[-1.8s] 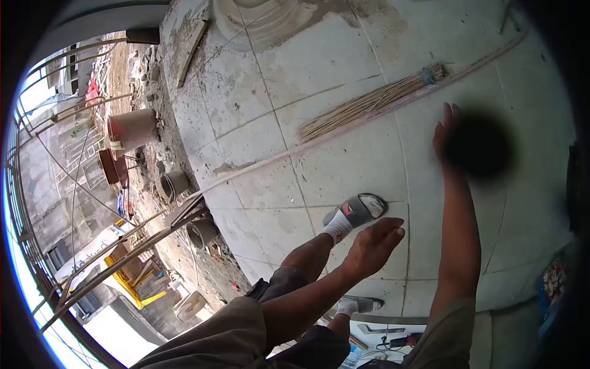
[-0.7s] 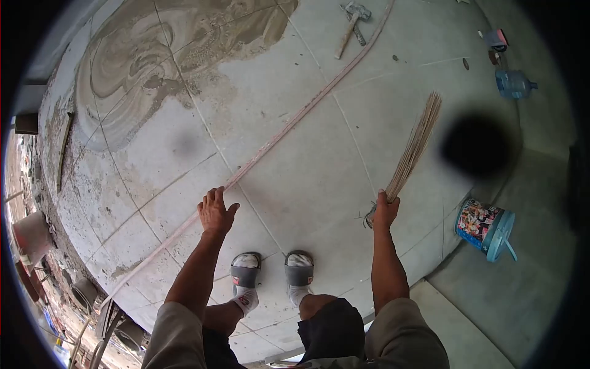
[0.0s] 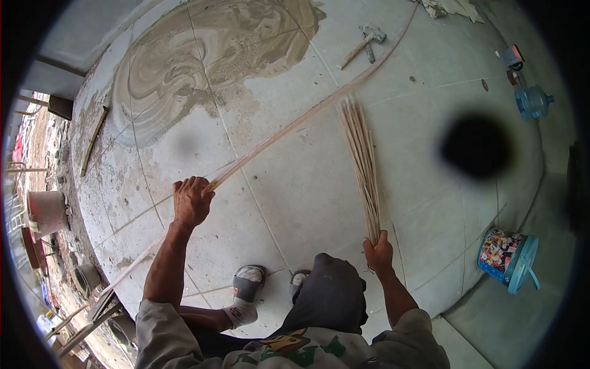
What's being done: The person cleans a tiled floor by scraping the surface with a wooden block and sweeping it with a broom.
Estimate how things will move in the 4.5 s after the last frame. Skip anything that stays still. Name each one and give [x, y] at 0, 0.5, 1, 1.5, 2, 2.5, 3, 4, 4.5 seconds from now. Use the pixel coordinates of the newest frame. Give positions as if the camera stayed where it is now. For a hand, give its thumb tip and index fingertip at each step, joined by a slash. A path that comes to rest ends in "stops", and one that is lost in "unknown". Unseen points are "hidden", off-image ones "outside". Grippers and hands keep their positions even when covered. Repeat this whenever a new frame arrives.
stick broom: [366, 180] [248, 210] [212, 186] [190, 168] [173, 206] [186, 280] [195, 279] [378, 210] [268, 138]
long pink hose: [244, 161] [220, 179] [216, 188] [208, 185] [173, 203] [154, 190] [215, 161] stops
left hand: [211, 193]/[207, 187] [208, 200]/[201, 194] [206, 205]/[200, 199] [197, 201]/[193, 197] [186, 191]/[181, 188] [170, 167]/[168, 160] [98, 253]/[95, 248] [152, 290]/[167, 232] [157, 205]/[167, 195]
right hand: [365, 240]/[377, 236] [291, 250]/[297, 235] [252, 237]/[260, 223] [218, 233]/[216, 221] [213, 243]/[208, 224] [231, 264]/[231, 250] [228, 269]/[219, 259] [358, 294]/[371, 301] [213, 179]/[222, 196]

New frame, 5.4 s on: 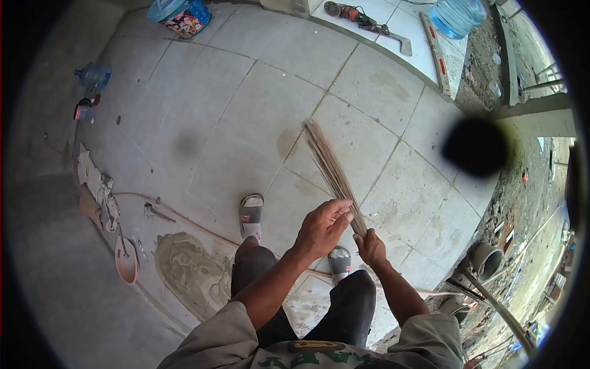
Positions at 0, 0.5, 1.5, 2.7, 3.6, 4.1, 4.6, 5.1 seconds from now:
stick broom: [339, 184] [289, 127] [258, 73] [237, 62] [336, 102] [378, 134] [301, 187] [431, 253]
left hand: [350, 215]/[348, 203] [324, 159]/[325, 150] [263, 73]/[264, 70] [252, 80]/[253, 74] [259, 83]/[262, 80] [275, 89]/[277, 88] [286, 99]/[288, 95] [363, 177]/[362, 166]
right hand: [356, 237]/[367, 237] [300, 166]/[307, 165] [262, 107]/[269, 103] [243, 83]/[251, 86] [323, 122]/[328, 134] [369, 146]/[374, 161] [331, 238]/[334, 236] [409, 265]/[403, 271]

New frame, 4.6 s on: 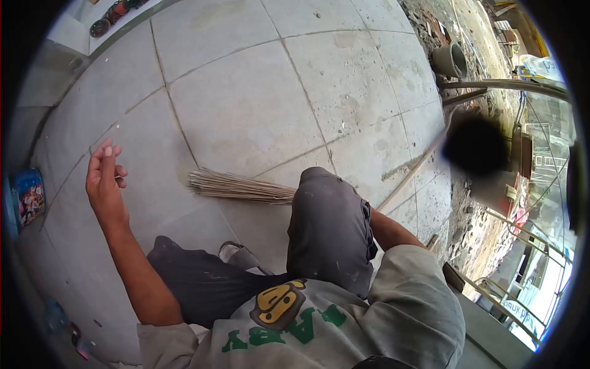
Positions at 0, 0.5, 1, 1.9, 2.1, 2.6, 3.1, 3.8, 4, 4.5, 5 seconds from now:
stick broom: [254, 190] [424, 100] [370, 89] [413, 77] [404, 47] [386, 36] [276, 18] [412, 24] [368, 7] [421, 6] outside
left hand: [110, 148]/[112, 141] [303, 103]/[286, 94] [380, 77]/[367, 65] [434, 33]/[423, 17] [445, 48]/[440, 36] [431, 58]/[426, 52] [424, 16]/[419, 13] [391, 2]/outside [401, 11]/[398, 9] [396, 2]/outside outside
right hand: [336, 195]/[335, 189] [420, 131]/[420, 141] [387, 124]/[389, 131] [408, 98]/[406, 110] [408, 78]/[408, 89] [391, 60]/[392, 75] [343, 52]/[337, 53] [410, 36]/[410, 51] [379, 41]/[384, 47] [419, 11]/[420, 24] outside/[396, 0]

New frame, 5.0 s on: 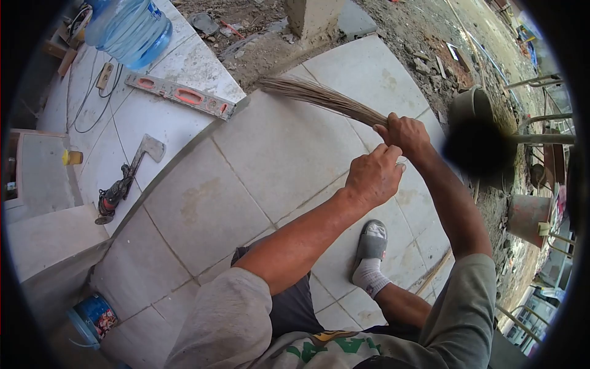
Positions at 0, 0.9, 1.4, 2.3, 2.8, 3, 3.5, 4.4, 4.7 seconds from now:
stick broom: [336, 101] [388, 96] [418, 103] [382, 138] [399, 138] [412, 170] [435, 235] [459, 230] [423, 229]
left hand: [400, 170]/[396, 154] [392, 145]/[390, 126] [392, 162]/[390, 147] [397, 161]/[394, 149] [397, 163]/[394, 153] [399, 163]/[395, 154] [417, 177]/[414, 166] [463, 228]/[460, 217] [512, 226]/[512, 212]
right hand: [380, 129]/[398, 130] [412, 137]/[423, 147] [417, 121]/[418, 135] [412, 186]/[420, 191] [417, 192]/[422, 200] [419, 214]/[422, 224] [435, 294]/[440, 298] [446, 269]/[441, 274] [427, 262]/[426, 264]

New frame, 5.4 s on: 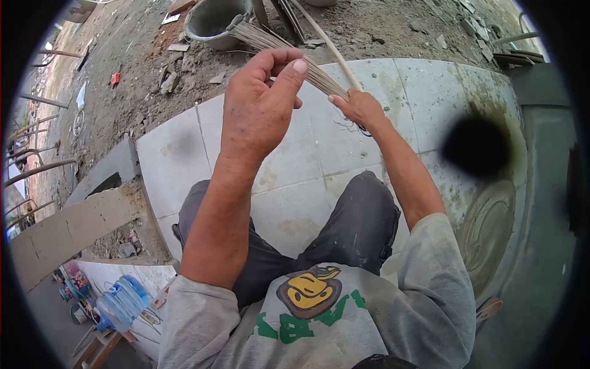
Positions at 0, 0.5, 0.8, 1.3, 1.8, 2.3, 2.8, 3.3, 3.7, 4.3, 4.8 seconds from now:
stick broom: [312, 72] [465, 221] [390, 307] [355, 305] [369, 218] [343, 132] [301, 116] [251, 115] [297, 182] [388, 230] [421, 234]
long pink hose: [348, 74] [348, 74] [348, 74] [412, 193] [428, 174] [427, 151] [412, 138] [404, 140] [399, 159] [360, 146] [360, 146]
left hand: [305, 61]/[302, 56] [378, 95]/[379, 88] [371, 118]/[380, 111] [373, 120]/[381, 122] [393, 108]/[399, 107] [396, 100]/[404, 98] [391, 101]/[400, 99] [381, 107]/[388, 105] [372, 112]/[377, 111] [366, 68]/[366, 66] [312, 42]/[312, 42]
right hand: [334, 102]/[352, 104] [425, 258]/[428, 271] [367, 294]/[359, 302] [342, 289]/[337, 297] [327, 210]/[333, 222] [304, 166]/[317, 169] [261, 152]/[273, 155] [240, 176]/[251, 173] [248, 220]/[261, 222] [357, 295]/[374, 295] [401, 220]/[399, 227]

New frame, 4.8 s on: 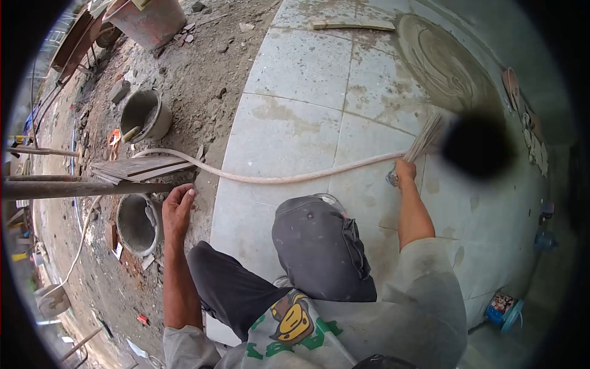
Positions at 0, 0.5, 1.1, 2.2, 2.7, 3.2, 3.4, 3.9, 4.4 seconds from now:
stick broom: [416, 149] [285, 110] [232, 134] [339, 87] [378, 107] [339, 74] [346, 97] [444, 96] [367, 81]
long wooden block: [352, 26] [352, 26] [352, 26] [352, 26] [352, 26] [352, 26] [352, 26] [352, 26] [367, 6]
left hand: [193, 191]/[193, 186] [232, 163]/[229, 160] [222, 169]/[220, 163] [268, 114]/[262, 115] [239, 40]/[233, 35] outside outside [337, 17]/[336, 5] [332, 24]/[329, 19]
right hand: [393, 164]/[399, 167] [311, 149]/[318, 139] [272, 167]/[272, 153] [332, 122]/[339, 121] [350, 134]/[358, 136] [346, 119]/[350, 114] [381, 132]/[383, 128] [427, 118]/[432, 124] [336, 95]/[345, 102]

